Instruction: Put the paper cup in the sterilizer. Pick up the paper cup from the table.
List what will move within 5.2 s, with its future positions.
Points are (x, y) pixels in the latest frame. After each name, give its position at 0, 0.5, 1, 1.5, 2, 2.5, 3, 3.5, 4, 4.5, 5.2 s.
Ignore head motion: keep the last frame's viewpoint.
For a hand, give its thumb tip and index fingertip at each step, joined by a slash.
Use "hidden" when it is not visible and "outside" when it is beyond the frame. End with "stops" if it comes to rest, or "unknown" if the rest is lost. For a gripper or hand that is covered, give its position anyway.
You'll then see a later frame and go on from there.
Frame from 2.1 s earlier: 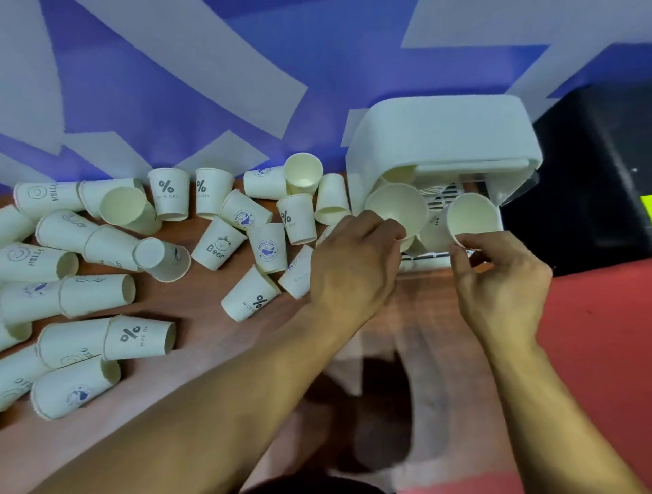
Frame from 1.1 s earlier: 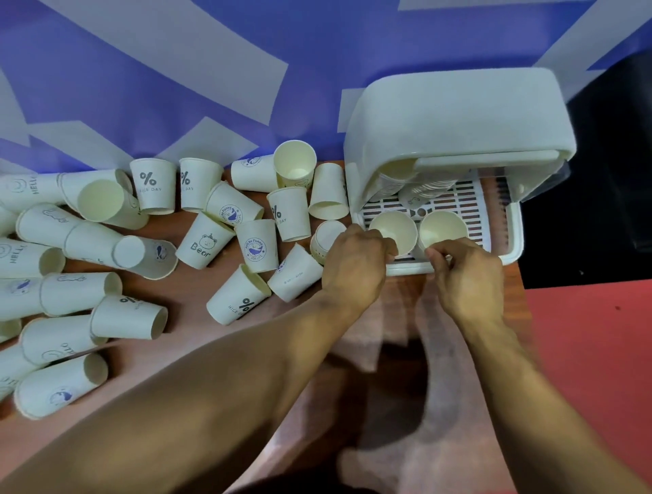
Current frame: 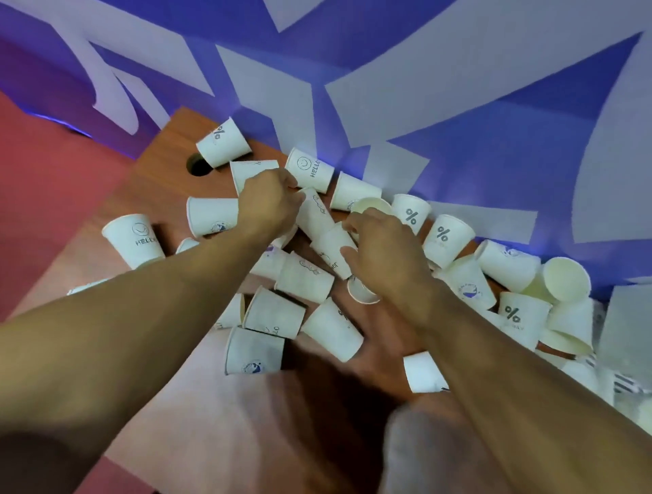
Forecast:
white paper cup with line drawing: (314, 214) (308, 210) (307, 181) (469, 185) outside outside outside outside outside outside outside
white paper cup with line drawing: (334, 247) (320, 246) (329, 238) (504, 253) outside outside outside outside outside outside outside
left hand: (303, 190)/(294, 183) (302, 193)/(298, 183) (294, 159)/(295, 158) (473, 160)/(467, 156) outside outside outside outside outside outside outside
right hand: (342, 246)/(343, 224) (315, 235)/(319, 225) (329, 230)/(325, 224) (521, 271)/(525, 272) outside outside outside outside outside outside outside

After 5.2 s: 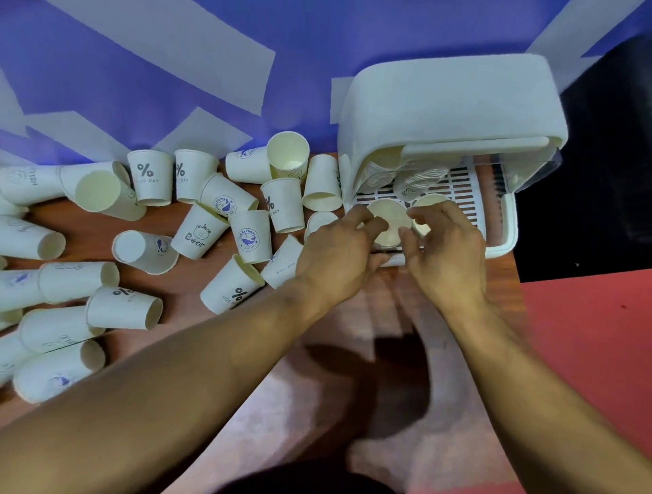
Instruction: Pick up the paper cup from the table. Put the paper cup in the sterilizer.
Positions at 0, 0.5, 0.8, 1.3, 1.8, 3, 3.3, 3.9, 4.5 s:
white paper cup with blue logo: (17, 289) (17, 289) (17, 289) (17, 289) outside (324, 185) (396, 191) (387, 215) (387, 224)
white paper cup with line drawing: (78, 282) (78, 282) (78, 282) (78, 282) (65, 258) (460, 199) (487, 195) (455, 211) (438, 221)
left hand: (388, 252)/(385, 221) (188, 255)/(175, 234) (36, 293)/(31, 287) outside outside (353, 225)/(337, 230) (409, 226)/(404, 223) (385, 242)/(382, 243) (394, 240)/(388, 240)
right hand: (404, 229)/(409, 213) (197, 245)/(199, 229) (60, 280)/(58, 266) (22, 296)/(1, 271) (40, 275)/(44, 264) (443, 241)/(449, 244) (474, 225)/(477, 227) (449, 232)/(448, 234) (428, 239)/(428, 237)

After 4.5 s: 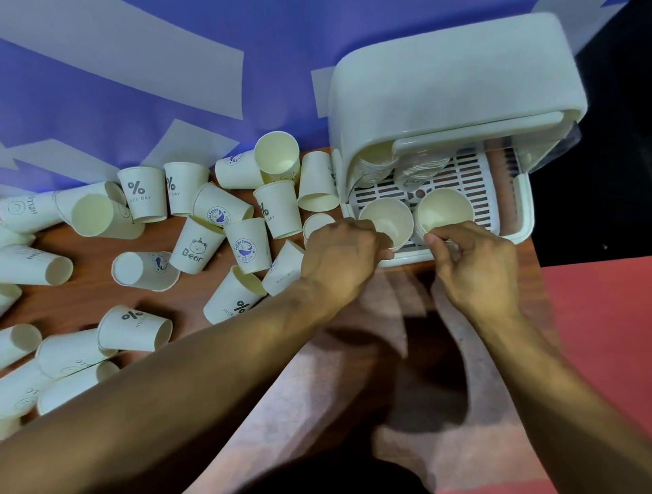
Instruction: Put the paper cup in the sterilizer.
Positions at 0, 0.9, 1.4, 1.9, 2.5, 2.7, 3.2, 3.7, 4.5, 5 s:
white paper cup with blue logo: (76, 386) (76, 386) (76, 386) (76, 386) (64, 394) (39, 402) (14, 402) (241, 312) (390, 214) (396, 224)
white HELLO smiley paper cup: (71, 352) (71, 352) (71, 352) (71, 352) (68, 349) (24, 335) (52, 319) (371, 247) (466, 198) (444, 207)
left hand: (394, 241)/(389, 239) (383, 267)/(373, 219) (131, 359)/(110, 326) outside (26, 409)/(21, 398) (11, 418)/outside (20, 426)/outside (252, 336)/(244, 323) (390, 242)/(385, 239) (389, 248)/(386, 252)
right hand: (432, 236)/(432, 234) (392, 234)/(403, 217) (124, 334)/(127, 307) (24, 395)/(9, 370) (47, 358)/(40, 343) (8, 359)/(18, 344) (38, 374)/(43, 366) (363, 301)/(371, 295) (459, 227)/(460, 222) (435, 225)/(436, 227)

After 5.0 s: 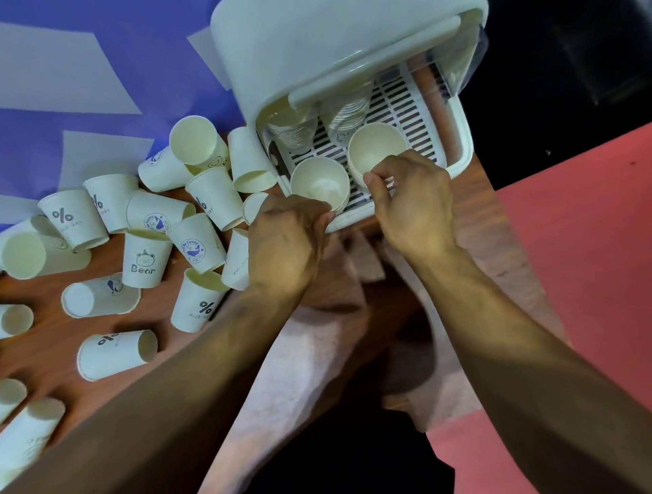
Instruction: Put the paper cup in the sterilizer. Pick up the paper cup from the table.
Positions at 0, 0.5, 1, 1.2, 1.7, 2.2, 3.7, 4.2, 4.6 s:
white HELLO smiley paper cup: (376, 153) (376, 152) (369, 166) stops
white printed paper cup: outside outside outside outside outside outside outside outside (15, 309)
left hand: (327, 210)/(327, 215) (327, 205)/(325, 204) (188, 273)/(151, 242) (5, 376)/outside outside outside outside outside outside
right hand: (369, 174)/(372, 176) (365, 172)/(369, 174) (218, 227)/(226, 203) (47, 303)/(49, 273) outside outside outside outside outside/(10, 446)

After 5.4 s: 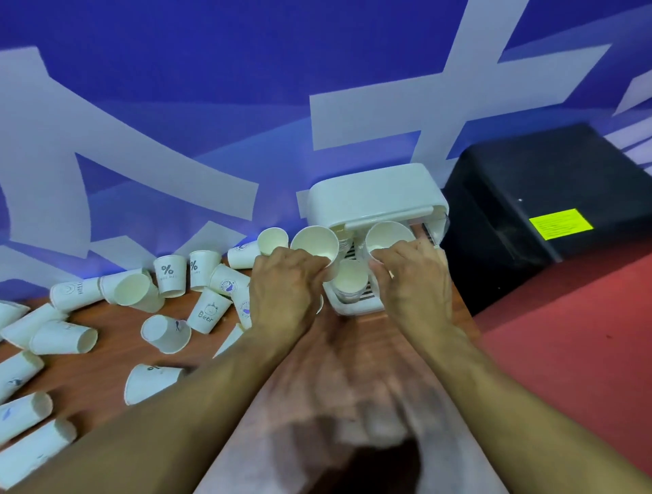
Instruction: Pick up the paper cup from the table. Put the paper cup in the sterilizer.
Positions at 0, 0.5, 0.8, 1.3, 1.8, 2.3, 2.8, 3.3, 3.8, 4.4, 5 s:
white paper cup with line drawing: (315, 247) (343, 257) (345, 269) (346, 273) (356, 274) stops
white printed paper cup: (388, 242) (400, 253) (396, 251) (388, 261) (388, 265) (388, 265) (388, 265) (388, 265) (388, 265) (388, 265) hidden
white paper cup with percent sign: (153, 383) (153, 383) (153, 383) (153, 383) (153, 383) (153, 383) (153, 383) (163, 378) (160, 373) (185, 310) (333, 256)
white paper cup with percent sign: (230, 340) (230, 340) (230, 340) (230, 340) (230, 340) (230, 340) (230, 340) (228, 353) (224, 355) (242, 310) (395, 262)
left hand: (321, 269)/(319, 274) (349, 277)/(351, 274) (346, 288)/(350, 287) (354, 280)/(352, 289) (351, 294)/(350, 277) (249, 330)/(242, 317) (135, 383)/(132, 373) (145, 383)/(146, 377) (141, 379)/(128, 378) (191, 325)/(192, 320) (344, 280)/(345, 278)
right hand: (377, 262)/(379, 267) (389, 266)/(388, 267) (387, 264)/(387, 268) (380, 269)/(381, 280) (367, 273)/(372, 265) (272, 312)/(274, 296) (201, 350)/(204, 334) (223, 354)/(227, 336) (219, 357)/(226, 330) (241, 320)/(249, 299) (391, 277)/(398, 272)

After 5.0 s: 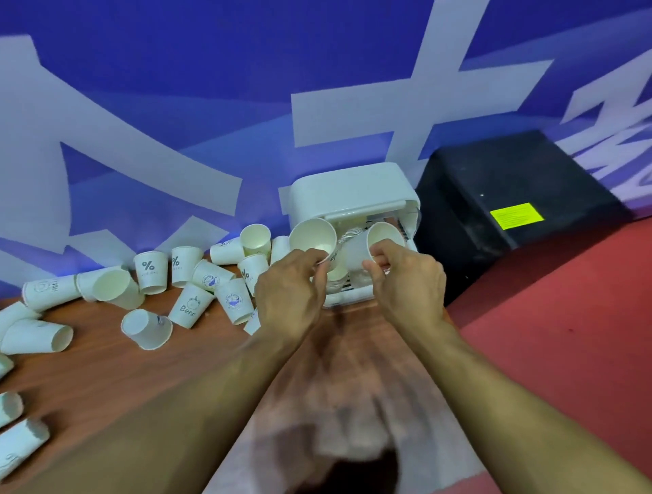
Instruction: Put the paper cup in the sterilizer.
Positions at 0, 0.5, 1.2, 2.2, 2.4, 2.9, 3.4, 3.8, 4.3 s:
white paper cup with percent sign: (314, 241) (325, 244) (327, 254) (328, 264) (329, 264) (329, 264) (329, 264) hidden hidden
left hand: (324, 262)/(325, 261) (336, 262)/(336, 260) (332, 268)/(334, 274) (335, 273)/(336, 272) (329, 275)/(319, 252) (171, 335)/(153, 316) outside outside outside
right hand: (367, 260)/(373, 255) (369, 257)/(372, 254) (361, 257)/(363, 261) (359, 266)/(362, 275) (351, 264)/(352, 252) (216, 292)/(215, 275) (19, 386)/(14, 362) outside outside

